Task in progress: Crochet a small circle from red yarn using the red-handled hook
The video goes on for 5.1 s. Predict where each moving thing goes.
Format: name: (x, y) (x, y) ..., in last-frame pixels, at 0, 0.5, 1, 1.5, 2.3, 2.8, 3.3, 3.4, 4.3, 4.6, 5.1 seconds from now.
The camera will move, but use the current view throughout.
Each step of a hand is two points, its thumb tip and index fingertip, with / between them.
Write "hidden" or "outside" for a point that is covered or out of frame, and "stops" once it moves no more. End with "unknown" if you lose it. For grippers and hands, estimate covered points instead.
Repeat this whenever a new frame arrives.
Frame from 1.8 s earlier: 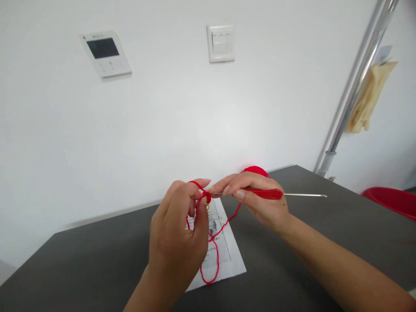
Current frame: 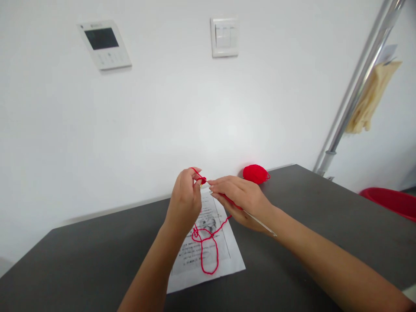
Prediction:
red-handled crochet hook: (235, 205) (237, 198) (241, 185) (245, 186) (241, 197) (249, 201) (254, 199) (254, 198) (255, 208) (260, 194) (261, 191)
small red crochet circle with yellow marker: (203, 180) (201, 181) (203, 189) (206, 188) (208, 186) (207, 196) (195, 188) (194, 190) (209, 192) stops
left hand: (198, 181)/(201, 173) (197, 180)/(201, 174) (208, 189)/(207, 180) (211, 186)/(207, 176) (212, 187)/(206, 168) (215, 195)/(220, 180) (200, 189)/(204, 173) (197, 188)/(201, 174) (214, 191)/(213, 180) (212, 187)/(212, 180) (210, 190)/(207, 180)
right hand: (213, 196)/(209, 194) (213, 192)/(209, 193) (219, 183)/(214, 182) (221, 185)/(212, 185) (218, 192)/(211, 191) (218, 197)/(213, 198) (222, 197)/(215, 193) (223, 196)/(217, 192) (225, 203)/(214, 202) (229, 195)/(221, 192) (231, 192)/(224, 191)

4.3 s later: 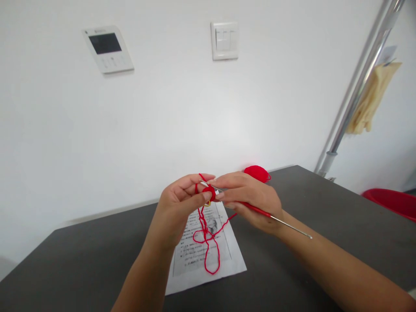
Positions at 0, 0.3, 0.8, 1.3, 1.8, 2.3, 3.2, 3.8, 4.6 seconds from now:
red-handled crochet hook: (255, 209) (260, 195) (261, 192) (268, 188) (267, 192) (265, 202) (249, 222) (242, 202) (247, 209)
small red crochet circle with yellow marker: (210, 193) (211, 192) (208, 193) (212, 198) (210, 196) (208, 195) (215, 189) (203, 182) (210, 185)
left hand: (214, 192)/(214, 181) (213, 188)/(213, 181) (211, 190)/(208, 181) (213, 194)/(212, 185) (210, 192)/(209, 181) (200, 194)/(209, 184) (217, 188)/(212, 174) (197, 181)/(201, 168) (203, 184)/(207, 175)
right hand: (226, 204)/(215, 203) (230, 195)/(222, 193) (232, 193)/(225, 192) (242, 193)/(234, 198) (235, 194)/(227, 197) (229, 202)/(222, 208) (222, 208)/(215, 206) (217, 197)/(209, 194) (224, 202)/(216, 204)

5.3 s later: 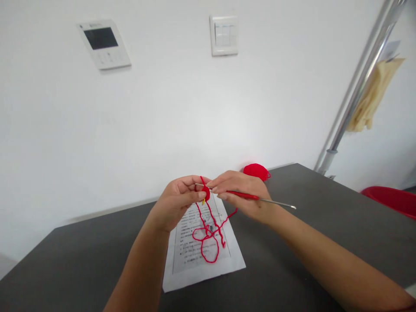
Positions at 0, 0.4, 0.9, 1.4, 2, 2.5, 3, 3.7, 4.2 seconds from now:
red-handled crochet hook: (246, 196) (247, 199) (242, 195) (240, 205) (250, 201) (260, 194) (257, 180) (260, 204) (261, 198)
small red crochet circle with yellow marker: (205, 193) (202, 189) (208, 186) (207, 194) (200, 192) (192, 193) (201, 193) (211, 191) (210, 194)
left hand: (213, 194)/(212, 185) (206, 181)/(209, 176) (214, 185)/(207, 168) (215, 191)/(217, 174) (202, 189)/(210, 170) (195, 190)/(204, 180) (207, 192)/(206, 182) (218, 191)/(216, 178) (213, 190)/(210, 179)
right hand: (217, 195)/(211, 194) (219, 197)/(209, 195) (216, 189)/(210, 190) (213, 199)/(208, 195) (219, 198)/(210, 194) (228, 196)/(220, 195) (236, 182)/(228, 182) (225, 198)/(216, 197) (224, 195)/(218, 195)

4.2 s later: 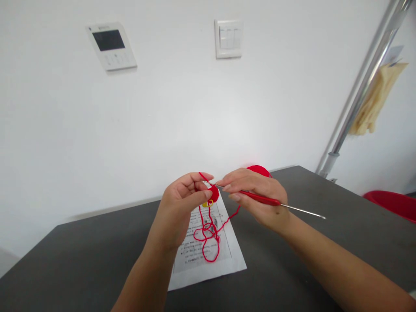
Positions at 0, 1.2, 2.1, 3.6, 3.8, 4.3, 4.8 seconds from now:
red-handled crochet hook: (264, 199) (268, 200) (266, 206) (279, 192) (284, 196) (283, 195) (285, 202)
small red crochet circle with yellow marker: (213, 194) (221, 202) (222, 202) (218, 205) stops
left hand: (217, 190)/(214, 179) (224, 198)/(220, 183) (227, 198)/(222, 184) (218, 199)/(217, 187) (219, 199)/(217, 187) (218, 202)/(218, 190) (217, 199)/(216, 187)
right hand: (227, 195)/(221, 195) (232, 208)/(234, 205) (233, 203)/(224, 204) (246, 199)/(241, 207) (246, 201)/(242, 210) (248, 202)/(245, 211) (244, 203)/(241, 213)

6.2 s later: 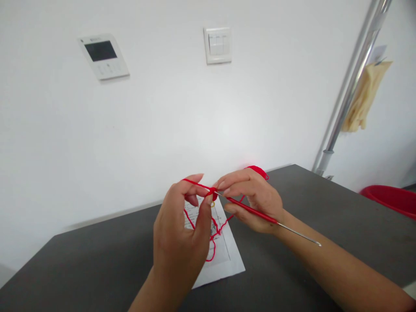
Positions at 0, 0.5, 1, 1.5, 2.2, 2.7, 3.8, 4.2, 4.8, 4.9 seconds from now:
red-handled crochet hook: (261, 214) (254, 216) (239, 206) (234, 202) (242, 197) (241, 205) (240, 204) (242, 204) (252, 196) (252, 189)
small red crochet circle with yellow marker: (213, 193) (212, 194) (206, 187) (201, 184) (201, 193) (202, 194) (202, 200) (202, 199) (188, 198) (191, 200)
left hand: (204, 195)/(203, 182) (212, 189)/(203, 177) (200, 186)/(202, 175) (196, 184)/(202, 178) (208, 193)/(207, 184) (211, 193)/(209, 181) (208, 198)/(212, 185) (205, 194)/(207, 178) (193, 196)/(198, 182) (196, 197)/(198, 184)
right hand: (224, 209)/(221, 202) (222, 212)/(219, 207) (214, 198)/(212, 195) (211, 197)/(211, 199) (214, 199)/(209, 195) (212, 202)/(209, 201) (209, 201)/(207, 202) (212, 202)/(205, 198) (222, 200)/(218, 199) (226, 195)/(222, 194)

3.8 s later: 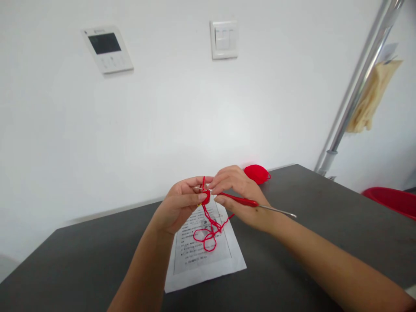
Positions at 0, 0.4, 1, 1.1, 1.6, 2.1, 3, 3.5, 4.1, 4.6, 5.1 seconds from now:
red-handled crochet hook: (244, 201) (247, 201) (259, 193) (259, 186) (257, 205) (261, 197) (271, 192) (268, 207) (254, 204) (243, 217) (241, 204)
small red crochet circle with yellow marker: (206, 197) (206, 196) (193, 194) (195, 196) (210, 196) (208, 193) (209, 195) (208, 192) (212, 186) (215, 186) (203, 181)
left hand: (212, 195)/(215, 182) (209, 191)/(211, 175) (197, 192)/(202, 179) (201, 193)/(203, 181) (214, 194)/(211, 173) (210, 189)/(208, 175) (210, 190)/(207, 176) (203, 191)/(210, 181) (216, 184)/(200, 167) (216, 184)/(205, 166) (199, 181)/(203, 170)
right hand: (213, 198)/(211, 199) (216, 198)/(210, 195) (228, 197)/(223, 196) (231, 191)/(227, 191) (222, 202)/(217, 201) (228, 196)/(224, 195) (235, 193)/(232, 198) (230, 198)/(225, 206) (221, 198)/(218, 195) (219, 201)/(215, 198) (217, 196)/(211, 193)

